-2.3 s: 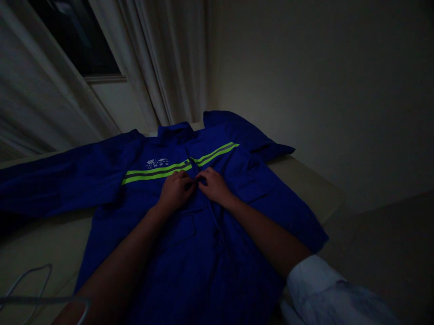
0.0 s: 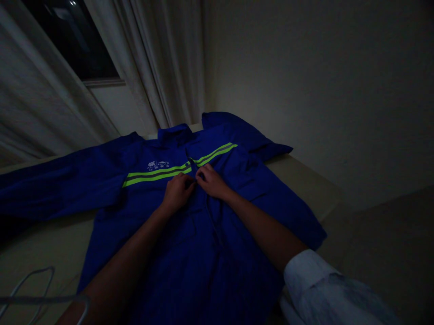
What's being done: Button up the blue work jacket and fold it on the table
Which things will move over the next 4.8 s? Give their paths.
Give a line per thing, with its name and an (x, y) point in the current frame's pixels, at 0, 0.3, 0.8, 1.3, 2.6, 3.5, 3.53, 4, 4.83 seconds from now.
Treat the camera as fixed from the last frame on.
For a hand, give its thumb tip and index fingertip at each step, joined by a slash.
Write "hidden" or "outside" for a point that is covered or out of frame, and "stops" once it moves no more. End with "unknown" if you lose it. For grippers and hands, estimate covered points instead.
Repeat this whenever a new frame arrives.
left hand: (193, 183)/(193, 183) (194, 183)/(193, 182) (194, 181)/(193, 179) (194, 183)/(193, 181) (196, 181)/(194, 183) (196, 181)/(198, 175) (197, 182)/(198, 174) (201, 180)/(195, 169) (200, 180)/(195, 169)
right hand: (197, 177)/(195, 177) (197, 178)/(195, 177) (196, 178)/(196, 177) (197, 179)/(196, 178) (197, 177)/(197, 177) (206, 184)/(197, 174) (205, 182)/(198, 171) (185, 143)/(185, 129) (205, 142)/(209, 144)

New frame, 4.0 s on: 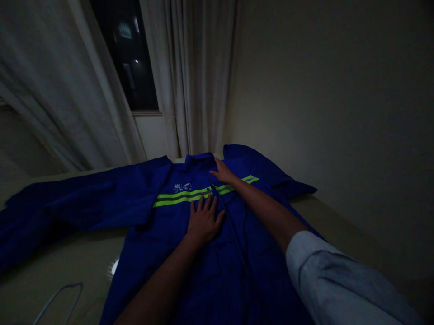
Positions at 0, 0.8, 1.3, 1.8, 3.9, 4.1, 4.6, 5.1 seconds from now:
blue work jacket with green stripes: (222, 235) (224, 235) (219, 239) (221, 240) (222, 249) (223, 247) (220, 246) (216, 246)
left hand: (223, 210)/(217, 197) (223, 210)/(217, 197) (221, 210)/(221, 205) (215, 208)/(218, 204) (168, 170)/(170, 164) (201, 206)/(208, 200) (169, 181)/(165, 177) (169, 192)/(160, 200)
right hand: (209, 171)/(211, 158) (228, 172)/(231, 173) (285, 172)/(288, 175) (268, 165)/(266, 155) (252, 190)/(245, 184) (247, 190)/(247, 183) (236, 193)/(235, 186) (235, 191)/(237, 178)

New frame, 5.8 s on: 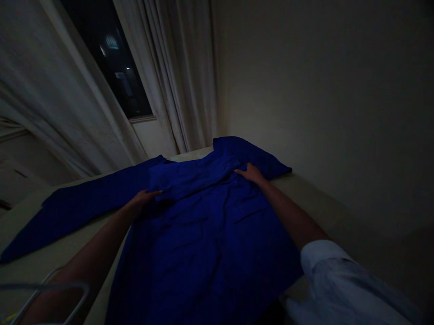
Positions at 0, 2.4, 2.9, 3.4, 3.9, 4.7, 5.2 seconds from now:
blue work jacket with green stripes: (209, 227) (209, 243) (229, 232) (248, 166) (262, 175) stops
blue work jacket with green stripes: (95, 199) (95, 199) (95, 199) (95, 199) (99, 199) (173, 215) (177, 179)
right hand: (235, 172)/(242, 168) (277, 206)/(274, 201) (280, 178)/(274, 165) (218, 153)/(222, 153) (223, 229)/(219, 213) (217, 187)/(222, 176) (224, 149)/(225, 138)

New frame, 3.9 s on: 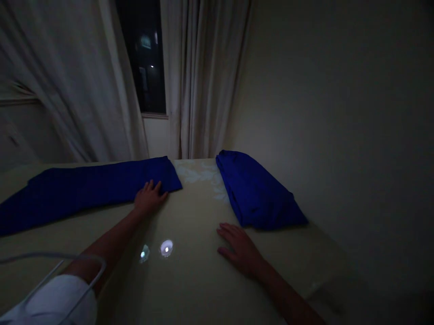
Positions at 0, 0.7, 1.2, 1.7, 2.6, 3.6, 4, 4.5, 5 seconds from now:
blue work jacket with green stripes: (95, 189) (169, 224) (184, 187) (203, 215) (198, 254) (191, 245) (189, 241) (184, 252) (191, 246)
left hand: (166, 191)/(160, 182) (123, 198)/(107, 204) (142, 168)/(141, 171) (77, 221)/(103, 232) (159, 246)/(161, 225) stops
right hand: (219, 251)/(217, 232) (220, 203)/(227, 192) (235, 165)/(238, 155) unknown

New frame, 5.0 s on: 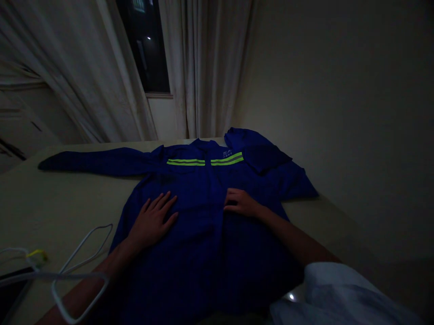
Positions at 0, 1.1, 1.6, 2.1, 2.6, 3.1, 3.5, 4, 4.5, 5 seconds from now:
blue work jacket with green stripes: (207, 208) (202, 200) (201, 200) (202, 202) (209, 204) (209, 205) (213, 203) (210, 204) (205, 199) (206, 199)
left hand: (177, 213)/(177, 197) (199, 164)/(199, 156) (200, 163)/(201, 157) (199, 161)/(198, 159) (203, 191)/(206, 175) (208, 276)/(213, 238) (207, 279)/(213, 239) (210, 204)/(216, 201) (200, 166)/(204, 161) (203, 165)/(203, 159)
right hand: (222, 210)/(225, 208) (202, 158)/(205, 158) (204, 154)/(204, 157) (203, 166)/(203, 162) (218, 314)/(214, 288) outside/(223, 323) outside (195, 176)/(196, 175) (207, 159)/(207, 157) (206, 158)/(206, 155)

